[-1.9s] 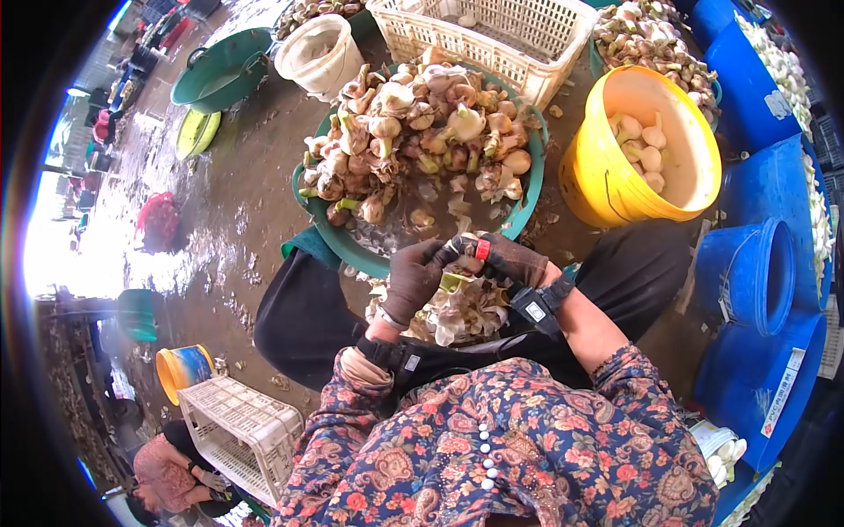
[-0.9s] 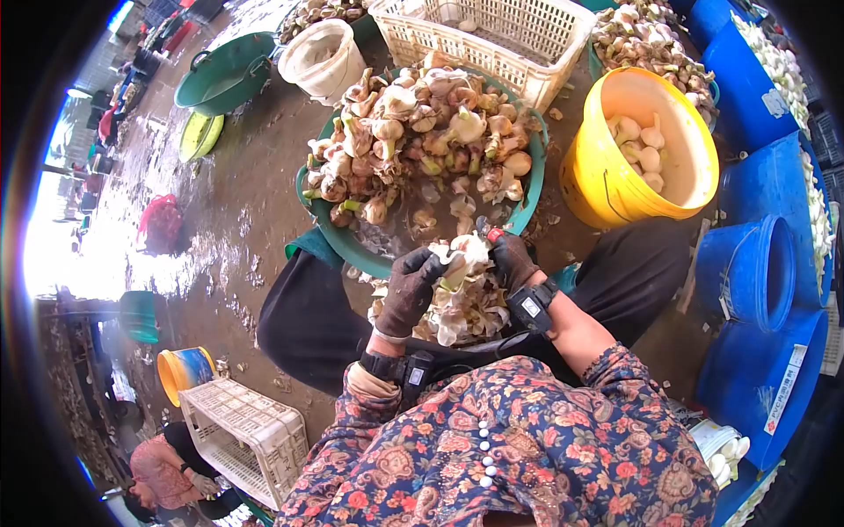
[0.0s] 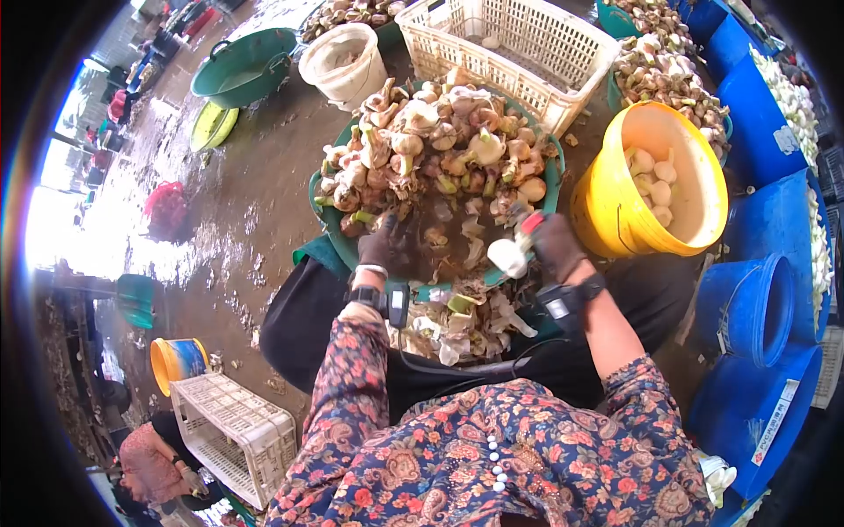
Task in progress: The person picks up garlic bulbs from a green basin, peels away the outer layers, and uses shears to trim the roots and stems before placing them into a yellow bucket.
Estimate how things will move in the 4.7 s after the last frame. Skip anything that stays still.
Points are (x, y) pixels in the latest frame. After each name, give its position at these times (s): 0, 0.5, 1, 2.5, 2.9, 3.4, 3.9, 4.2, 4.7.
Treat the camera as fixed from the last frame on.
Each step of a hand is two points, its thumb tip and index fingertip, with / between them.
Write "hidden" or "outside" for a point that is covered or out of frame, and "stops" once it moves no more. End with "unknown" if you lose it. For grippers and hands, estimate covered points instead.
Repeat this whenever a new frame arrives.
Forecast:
small red-handled cutter: (529, 221) (486, 225) (483, 239) (505, 276) (512, 251) (529, 242) (569, 220) (493, 251) (510, 254)
garlic bulb: (394, 226) (395, 226) (438, 233) (462, 263) (472, 258) (501, 245) (717, 162) hidden hidden
left hand: (399, 221)/(386, 231) (394, 238)/(398, 234) (449, 234)/(439, 225) (454, 265)/(452, 235) (431, 274)/(428, 246) (460, 329)/(455, 324) (442, 241)/(427, 217) (481, 252)/(477, 236) (478, 266)/(478, 247)
right hand: (520, 230)/(521, 224) (475, 215)/(462, 225) (475, 232)/(478, 236) (488, 270)/(470, 244) (494, 251)/(483, 245) (524, 234)/(504, 231) (565, 201)/(528, 210) (488, 245)/(490, 248) (499, 241)/(489, 258)

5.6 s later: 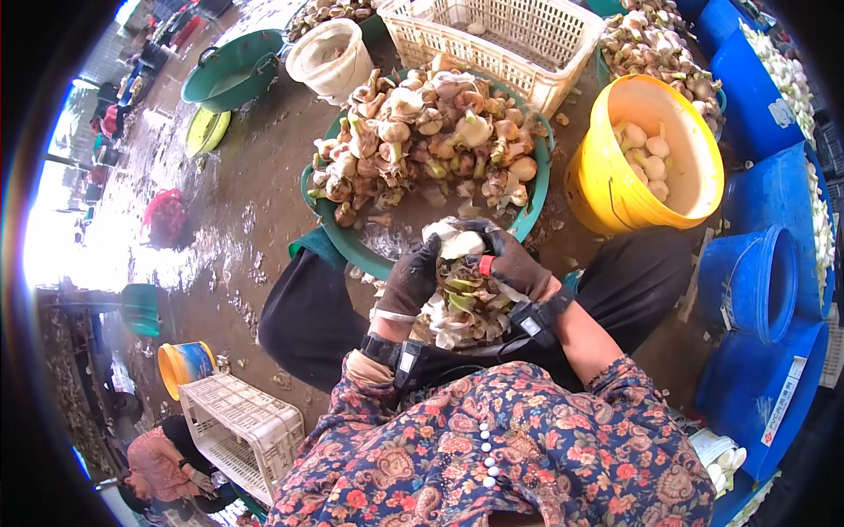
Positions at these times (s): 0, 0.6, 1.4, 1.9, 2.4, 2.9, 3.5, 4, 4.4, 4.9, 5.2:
small red-handled cutter: (483, 265) (517, 223) (479, 214) (483, 235) (486, 234) (495, 243) (485, 253) (474, 268) (505, 228) (495, 235) (557, 155)
garlic bulb: (456, 244) (497, 227) hidden hidden hidden hidden hidden hidden hidden hidden hidden
small garlic bulb: hidden hidden hidden hidden (466, 236) (474, 249) (465, 254) (455, 248) (478, 239) (476, 247) (551, 23)
left hand: (442, 245)/(450, 242) (448, 304)/(453, 294) (384, 223)/(386, 219) (443, 213)/(427, 190) (478, 250)/(469, 227) (476, 263)/(470, 231) (462, 256)/(459, 250) (443, 253)/(444, 240) (464, 322)/(458, 311) (434, 255)/(425, 248) (418, 235)/(395, 239)
right hand: (466, 265)/(458, 228) (511, 212)/(495, 218) (468, 200)/(460, 217) (476, 225)/(469, 238) (476, 229)/(475, 228) (489, 229)/(471, 247) (471, 269)/(472, 261) (469, 262)/(461, 236) (497, 220)/(480, 219) (484, 228)/(480, 236) (555, 133)/(507, 143)

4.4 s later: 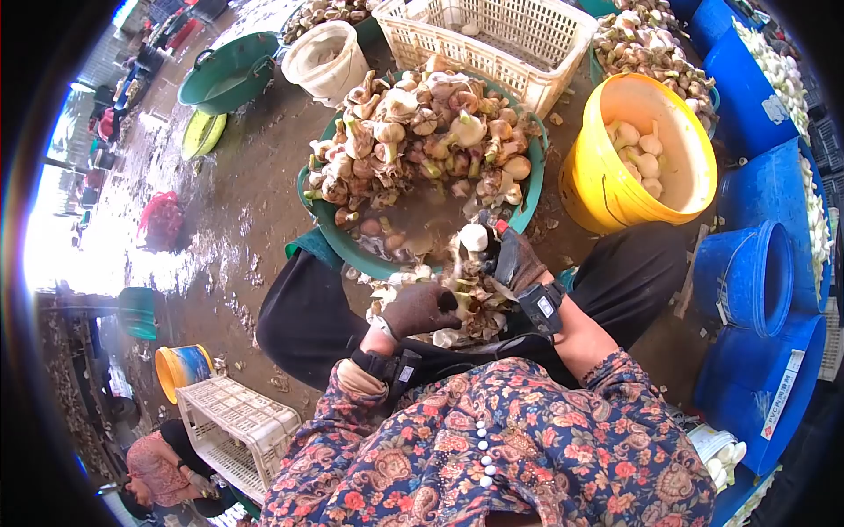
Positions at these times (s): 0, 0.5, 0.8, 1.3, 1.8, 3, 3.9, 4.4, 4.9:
small red-handled cutter: (500, 225) (490, 233) (550, 152) (469, 235) (474, 247) (491, 243) (482, 270) (463, 274) (516, 227)
small garlic bulb: (473, 237) (471, 246) (543, 23) (553, 62) hidden hidden hidden hidden hidden
garlic bulb: hidden hidden hidden (451, 241) (456, 252) (466, 252) (455, 253) (447, 252) (495, 232)
left hand: (460, 319)/(454, 308) (430, 254)/(421, 247) (414, 235)/(391, 239) (468, 258)/(453, 229) (475, 268)/(460, 241) (480, 274)/(468, 240) (438, 248)/(441, 243) (427, 244)/(439, 247) (392, 292)/(403, 292)
right hand: (492, 218)/(475, 217) (479, 226)/(475, 234) (547, 131)/(500, 141) (463, 234)/(472, 236) (470, 240)/(471, 244) (469, 239)/(452, 252) (464, 275)/(452, 248) (451, 271)/(448, 253) (508, 221)/(493, 227)

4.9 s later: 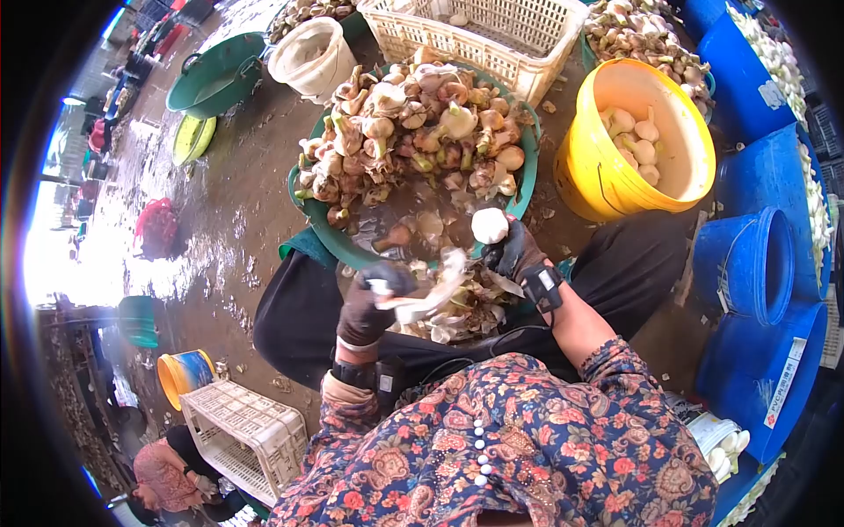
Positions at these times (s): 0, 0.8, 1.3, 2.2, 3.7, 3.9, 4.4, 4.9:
small red-handled cutter: (510, 219) (484, 213) (465, 236) (476, 247) (452, 230) (451, 226) (475, 231) (468, 245)
garlic bulb: hidden (423, 231) (443, 240) (438, 244) hidden hidden hidden hidden
garlic bulb: hidden hidden hidden hidden (388, 221) (432, 230) (443, 233) (446, 246)
left hand: (383, 294)/(395, 292) (433, 242)/(420, 216) (460, 255)/(445, 232) (423, 242)/(428, 233) (399, 223)/(397, 219) (451, 243)/(448, 221) (454, 256)/(446, 227) (448, 253)/(445, 242)
right hand: (502, 213)/(487, 220) (475, 203)/(467, 227) (456, 231)/(460, 242) (458, 246)/(445, 228) (442, 224)/(439, 226) (442, 222)/(446, 222) (462, 223)/(450, 243) (450, 255)/(450, 254)

